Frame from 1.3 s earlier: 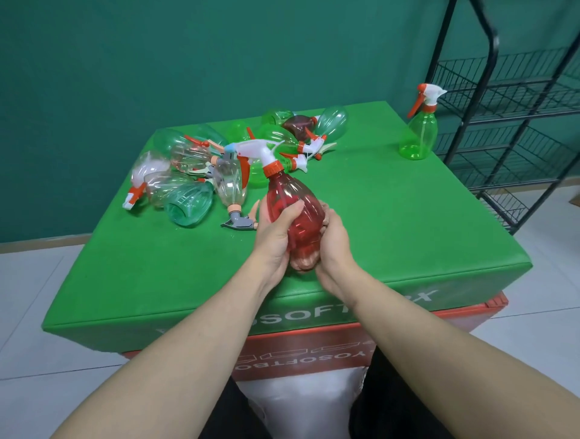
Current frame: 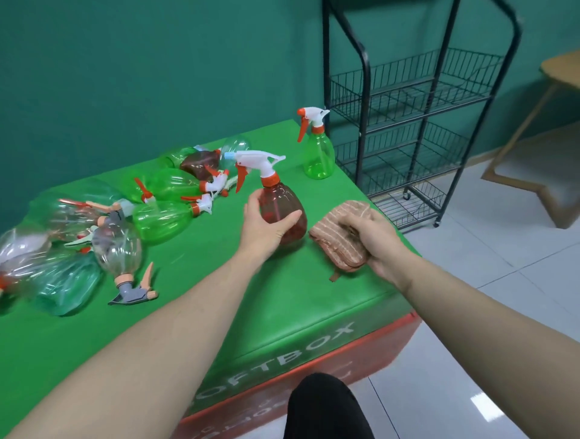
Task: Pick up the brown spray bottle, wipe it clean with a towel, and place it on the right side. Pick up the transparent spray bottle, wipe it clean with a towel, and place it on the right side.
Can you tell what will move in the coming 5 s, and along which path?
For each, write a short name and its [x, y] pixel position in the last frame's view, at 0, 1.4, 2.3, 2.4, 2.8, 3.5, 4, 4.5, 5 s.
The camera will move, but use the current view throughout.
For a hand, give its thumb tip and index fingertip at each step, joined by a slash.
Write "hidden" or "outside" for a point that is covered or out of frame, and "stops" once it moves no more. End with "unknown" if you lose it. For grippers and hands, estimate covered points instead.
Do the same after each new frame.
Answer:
brown spray bottle with white and orange trigger: [277, 203] [329, 165] stops
brown striped towel: [340, 235] [325, 228] [193, 270] [190, 268] [192, 270] [191, 302] [179, 311] [152, 292] [168, 286]
transparent spray bottle with grey and peach trigger: [119, 256] [119, 256] [119, 256] [119, 256] [126, 265] [104, 329] [111, 318] [119, 328] [125, 321]
left hand: [301, 214]/[269, 190] [293, 210]/[287, 199] [84, 285]/[135, 261] [92, 278]/[138, 261] [127, 281]/[144, 269] [110, 320]/[111, 300] [123, 347]/[103, 294] [121, 357]/[119, 299] [132, 343]/[127, 290]
right hand: [338, 222]/[344, 216] [331, 210]/[330, 207] [192, 251]/[192, 253] [191, 251]/[192, 253] [198, 252]/[194, 257] [201, 272]/[190, 278] [190, 279]/[174, 287] [161, 272]/[136, 282] [188, 267]/[154, 268]

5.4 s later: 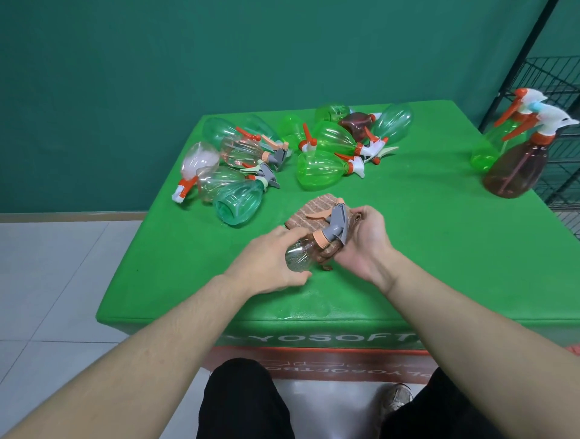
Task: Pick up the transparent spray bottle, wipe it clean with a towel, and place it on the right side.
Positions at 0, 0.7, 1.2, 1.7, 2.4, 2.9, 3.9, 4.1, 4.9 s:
brown striped towel: [319, 222] [351, 236] [352, 212] [337, 232] [315, 210] [354, 215] [330, 217] [323, 210] [321, 231]
transparent spray bottle with grey and peach trigger: [304, 252] [301, 239] [296, 250] [293, 243] [292, 240] [299, 248] [304, 256] [305, 257] [310, 261]
left hand: [310, 270]/[309, 225] [311, 258]/[301, 216] [305, 270]/[294, 224] [303, 261]/[288, 219] [302, 258]/[287, 218] [306, 267]/[295, 227] [311, 271]/[295, 235] [312, 271]/[296, 238] [316, 275]/[302, 241]
right hand: [349, 208]/[330, 210] [382, 222]/[347, 218] [355, 203]/[353, 216] [338, 236]/[334, 248] [316, 209]/[300, 185] [365, 201]/[348, 195] [339, 236]/[319, 221] [317, 233]/[302, 222] [325, 236]/[316, 231]

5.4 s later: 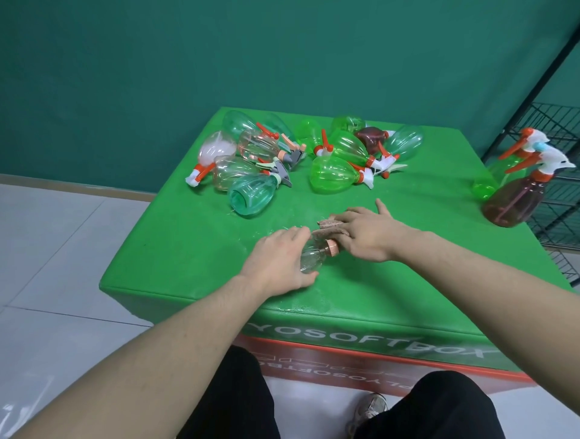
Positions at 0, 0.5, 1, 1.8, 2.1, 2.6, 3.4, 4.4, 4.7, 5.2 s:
brown striped towel: [331, 227] [326, 228] [352, 208] [351, 239] [351, 234] [343, 238] [353, 254] [340, 230] [330, 225] [328, 241]
transparent spray bottle with grey and peach trigger: [314, 253] [315, 254] [308, 250] [309, 236] [323, 237] [322, 236] [318, 233] [328, 254] [328, 254] [317, 240]
left hand: [318, 270]/[305, 242] [321, 269]/[311, 237] [316, 268]/[307, 224] [327, 258]/[301, 215] [330, 268]/[314, 215] [328, 266]/[313, 213] [335, 254]/[304, 217] [334, 247]/[327, 233] [326, 239]/[328, 232] [303, 233]/[331, 242]
right hand: [332, 231]/[326, 228] [323, 227]/[312, 215] [361, 193]/[346, 217] [368, 223]/[347, 226] [361, 214]/[346, 212] [353, 217]/[334, 237] [369, 236]/[352, 245] [337, 226]/[331, 202] [341, 227]/[326, 213] [323, 268]/[314, 249]

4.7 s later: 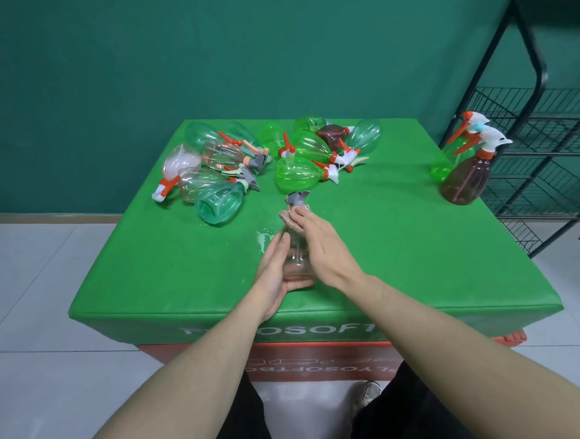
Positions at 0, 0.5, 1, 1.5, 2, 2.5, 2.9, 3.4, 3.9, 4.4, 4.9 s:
brown striped towel: [294, 223] [293, 238] [294, 238] [297, 231] [299, 254] [292, 236] [287, 232] [295, 250] [291, 243] [285, 235] [292, 256]
transparent spray bottle with grey and peach trigger: [296, 251] [285, 239] [286, 238] [292, 249] [286, 240] [285, 248] [285, 250] [281, 246] [286, 247] [283, 252] [285, 246]
left hand: [291, 236]/[295, 230] [270, 234]/[300, 239] [278, 232]/[291, 236] [279, 238]/[294, 237] [285, 238]/[289, 239] [283, 243]/[301, 241] [277, 241]/[299, 242] [272, 236]/[303, 243] [277, 236]/[302, 238] [274, 238]/[300, 245] [276, 236]/[304, 244]
right hand: [302, 223]/[289, 211] [291, 265]/[281, 248] [293, 262]/[284, 240] [303, 229]/[294, 213] [295, 284]/[286, 261] [286, 251]/[284, 243] [281, 228]/[283, 209] [289, 280]/[281, 252] [287, 255]/[280, 231] [285, 231]/[285, 210] [291, 279]/[283, 254]

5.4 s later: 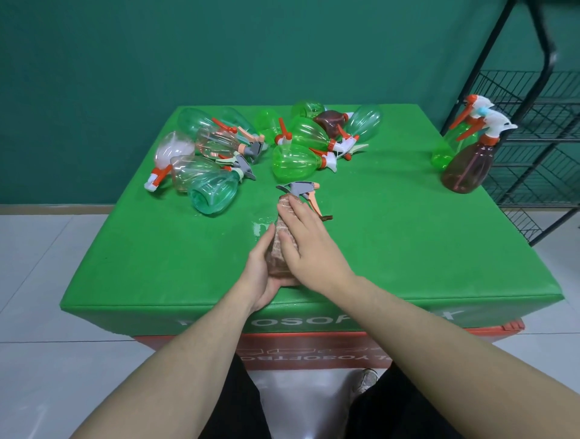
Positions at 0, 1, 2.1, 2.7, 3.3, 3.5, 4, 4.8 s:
brown striped towel: [283, 235] [287, 247] [285, 237] [292, 246] [280, 230] [279, 238] [290, 248] [277, 228]
right hand: [282, 231]/[280, 205] [286, 276]/[273, 251] [286, 249]/[279, 223] [281, 272]/[277, 242] [276, 228]/[279, 204] [281, 248]/[279, 220] [283, 275]/[278, 244] [278, 227]/[276, 209]

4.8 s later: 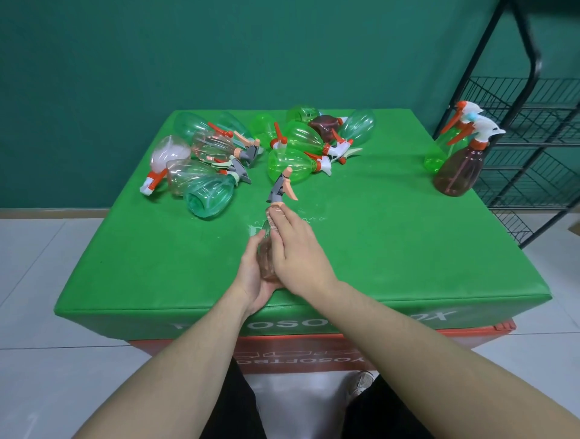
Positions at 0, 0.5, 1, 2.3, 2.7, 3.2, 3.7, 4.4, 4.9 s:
brown striped towel: [273, 231] [285, 252] [278, 230] [285, 246] [276, 223] [280, 242] [279, 246] [272, 225] [280, 250]
transparent spray bottle with grey and peach trigger: [269, 243] [276, 239] [274, 244] [277, 236] [275, 241] [276, 235] [275, 233] [269, 241] [273, 234]
left hand: [266, 232]/[290, 235] [265, 228]/[300, 241] [269, 229]/[293, 227] [273, 233]/[294, 238] [272, 233]/[294, 235] [264, 235]/[293, 237] [266, 229]/[291, 238] [265, 233]/[287, 232] [267, 230]/[301, 241]
right hand: [273, 230]/[272, 212] [286, 280]/[273, 248] [278, 237]/[272, 216] [284, 267]/[279, 238] [280, 227]/[277, 205] [278, 267]/[270, 238] [278, 271]/[270, 242] [274, 233]/[271, 212] [282, 278]/[267, 253]

